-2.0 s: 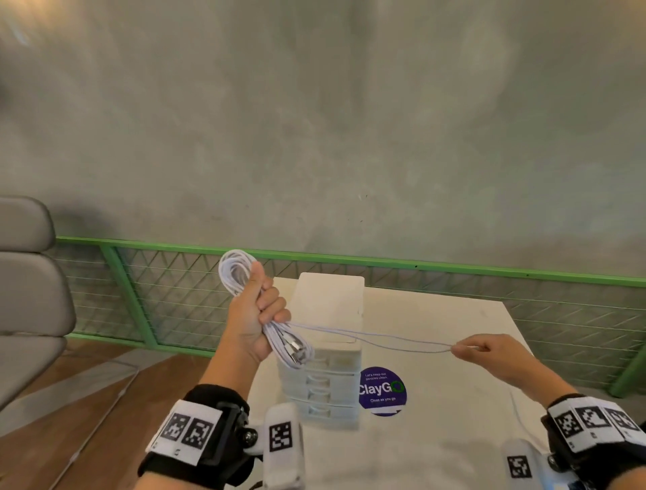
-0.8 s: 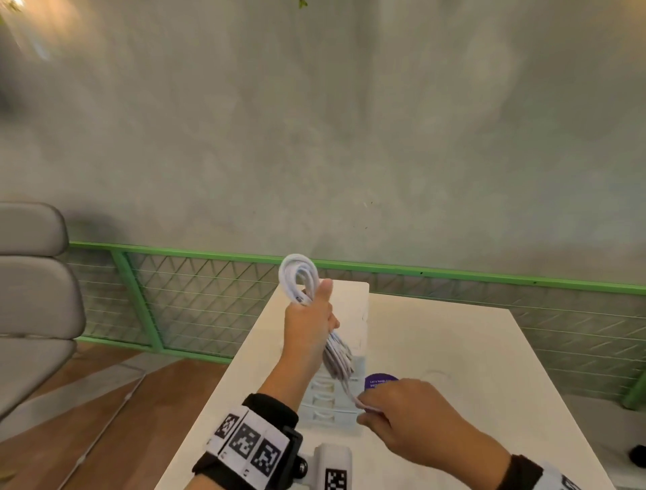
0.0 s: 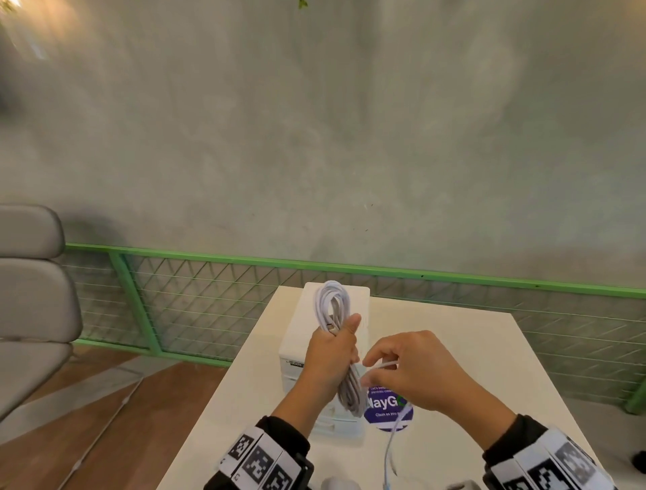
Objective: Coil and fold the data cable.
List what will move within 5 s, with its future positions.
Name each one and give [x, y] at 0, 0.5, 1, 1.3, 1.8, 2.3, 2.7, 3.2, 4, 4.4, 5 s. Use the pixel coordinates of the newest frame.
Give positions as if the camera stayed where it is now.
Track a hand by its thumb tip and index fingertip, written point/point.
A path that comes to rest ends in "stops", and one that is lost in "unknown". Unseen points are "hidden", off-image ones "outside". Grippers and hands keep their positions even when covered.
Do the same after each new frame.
white data cable bundle: [341, 349] [350, 356] [353, 366] [371, 399] [354, 388] [356, 398] [333, 298] [342, 336] [388, 378] [394, 341] [369, 333]
left hand: [356, 311]/[355, 345] [364, 318]/[370, 356] [358, 339]/[354, 328] [380, 429]/[360, 369] [344, 393]/[335, 383] [345, 403]/[336, 394] [350, 311]/[336, 303] [321, 342]/[330, 331] [397, 390]/[368, 374] [402, 334]/[398, 331] [389, 335]/[375, 325]
right hand: [354, 374]/[355, 361] [345, 403]/[354, 378] [371, 391]/[381, 384] [399, 403]/[397, 391] [429, 393]/[433, 356] [454, 327]/[457, 335] [403, 380]/[400, 383] [378, 389]/[393, 392] [421, 315]/[471, 318] [398, 375]/[397, 367] [411, 425]/[403, 409]

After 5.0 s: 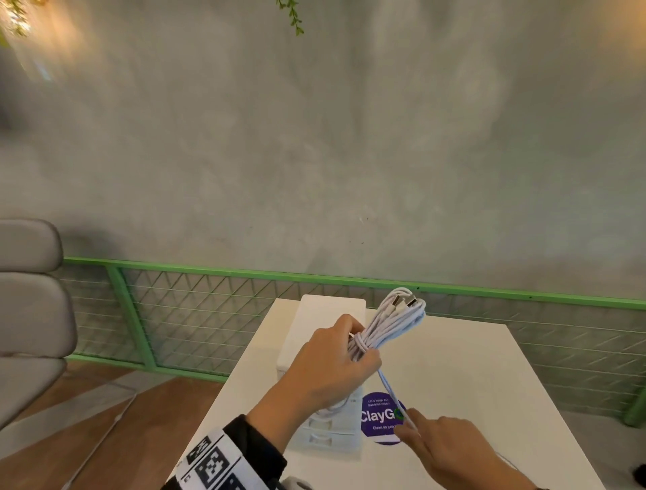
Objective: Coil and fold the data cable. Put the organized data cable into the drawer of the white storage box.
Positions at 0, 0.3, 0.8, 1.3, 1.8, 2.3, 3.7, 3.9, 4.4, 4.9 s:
white data cable bundle: [363, 343] [345, 350] [380, 376] [382, 393] [350, 369] [407, 415] [402, 407] [385, 394] [354, 358] [377, 395]
left hand: [383, 344]/[369, 335] [346, 357]/[340, 341] [397, 396]/[369, 373] [390, 393]/[361, 394] [352, 335]/[358, 370] [419, 380]/[422, 426] [412, 421]/[380, 401] [402, 399]/[391, 357] [372, 352]/[363, 345] [384, 409]/[369, 382]
right hand: [405, 434]/[398, 420] [394, 422]/[408, 413] [373, 356]/[382, 348] [408, 336]/[407, 334] [444, 458]/[442, 403] unknown

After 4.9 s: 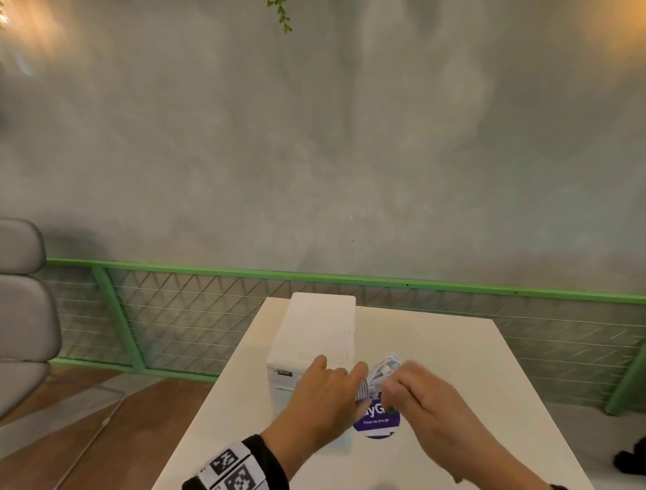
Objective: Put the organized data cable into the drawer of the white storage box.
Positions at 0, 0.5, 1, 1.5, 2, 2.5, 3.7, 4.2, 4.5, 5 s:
white data cable bundle: [365, 388] [381, 402] [376, 380] [363, 364] [376, 396] [379, 395] [390, 396] [388, 387] [395, 393] [381, 384]
left hand: [373, 403]/[359, 376] [399, 408]/[377, 391] [386, 369]/[387, 344] [390, 365]/[376, 333] [395, 418]/[375, 416] [408, 396]/[388, 371] [401, 366]/[405, 375] [379, 348]/[389, 359] [389, 356]/[387, 359] [369, 347]/[390, 339]
right hand: [382, 371]/[385, 398] [411, 304]/[376, 341] [435, 344]/[369, 387] [413, 390]/[417, 426] [388, 385]/[396, 424] [374, 321]/[374, 387] [404, 360]/[380, 361] [398, 355]/[381, 342] [400, 348]/[379, 347] [373, 355]/[375, 346]

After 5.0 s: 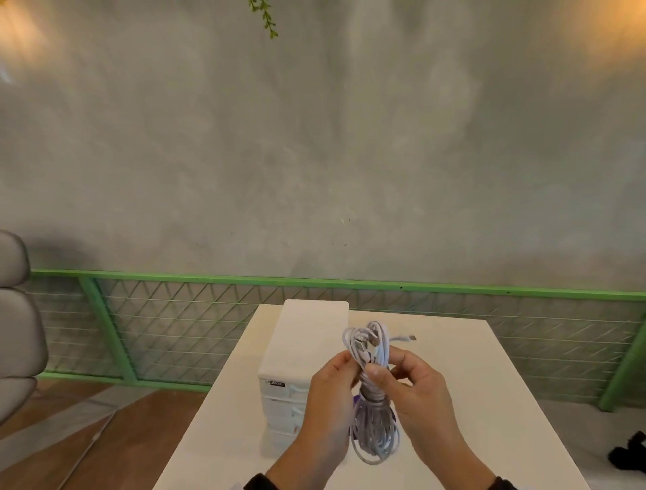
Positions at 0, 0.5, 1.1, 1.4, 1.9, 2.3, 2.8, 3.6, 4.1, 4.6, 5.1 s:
white data cable bundle: [373, 394] [362, 397] [367, 410] [377, 413] [372, 414] [373, 410] [368, 409] [374, 418] [370, 402] [378, 404] [383, 397]
left hand: [361, 356]/[382, 347] [347, 347]/[375, 353] [365, 364]/[372, 368] [377, 373]/[372, 373] [371, 375]/[368, 370] [366, 379]/[371, 368] [374, 368]/[372, 368] [367, 384]/[360, 369] [364, 361]/[361, 355] [377, 367]/[385, 349] [381, 356]/[379, 342]
right hand: [365, 365]/[366, 355] [363, 366]/[379, 347] [369, 375]/[366, 363] [382, 372]/[370, 354] [387, 370]/[371, 353] [377, 370]/[380, 386] [378, 381]/[385, 388] [371, 395]/[380, 403] [388, 379]/[385, 359] [374, 376]/[379, 368] [377, 366]/[393, 364]

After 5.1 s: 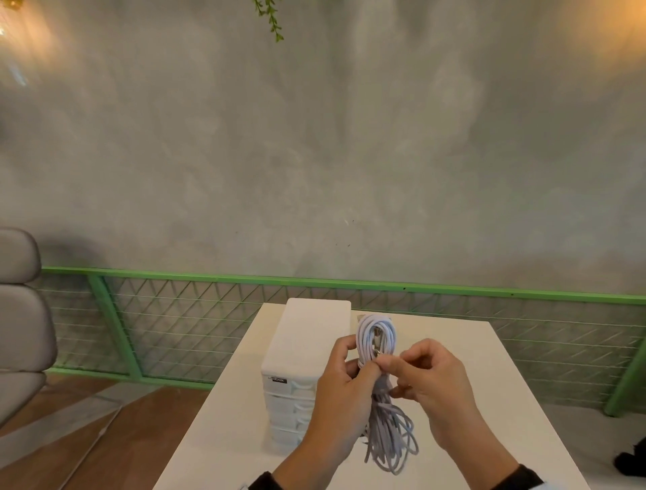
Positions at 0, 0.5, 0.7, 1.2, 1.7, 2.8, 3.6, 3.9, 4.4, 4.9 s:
white data cable bundle: [382, 392] [389, 390] [381, 394] [377, 392] [377, 385] [376, 397] [378, 395] [373, 396] [368, 401] [378, 402]
left hand: [381, 353]/[378, 339] [388, 355]/[391, 344] [387, 361]/[393, 351] [367, 347]/[370, 330] [368, 349]/[371, 338] [371, 355]/[383, 332] [372, 346]/[384, 329] [363, 336]/[378, 326] [346, 338]/[364, 340] [366, 363]/[386, 357]
right hand: [377, 362]/[392, 360] [381, 364]/[381, 352] [372, 383]/[376, 361] [373, 370]/[372, 352] [376, 362]/[374, 346] [371, 370]/[376, 375] [379, 367]/[369, 347] [374, 382]/[369, 365] [359, 375]/[360, 364] [369, 370]/[380, 365]

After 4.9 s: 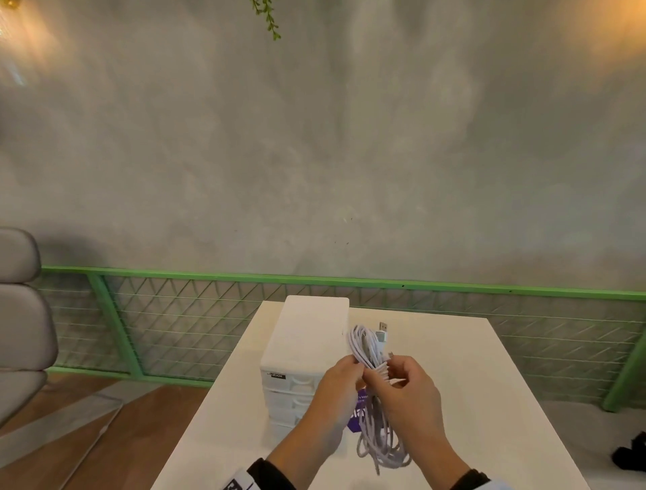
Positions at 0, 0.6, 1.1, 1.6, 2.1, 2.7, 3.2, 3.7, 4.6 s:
white data cable bundle: [374, 396] outside outside outside outside outside outside outside outside
translucent white plastic drawer: [281, 431] [281, 431] [281, 431] [281, 431] [290, 429] [284, 428] [274, 464] [281, 465] [287, 466]
left hand: [363, 358]/[383, 351] outside outside [338, 441]/[343, 435] [278, 368]/[284, 343] [272, 367]/[278, 370] [270, 367]/[277, 372] [268, 368]/[275, 373] [275, 367]/[276, 375]
right hand: [366, 364]/[376, 359] outside outside [424, 481]/[418, 468] [296, 473]/[298, 436] [299, 480]/[300, 436] outside outside outside/[387, 478]

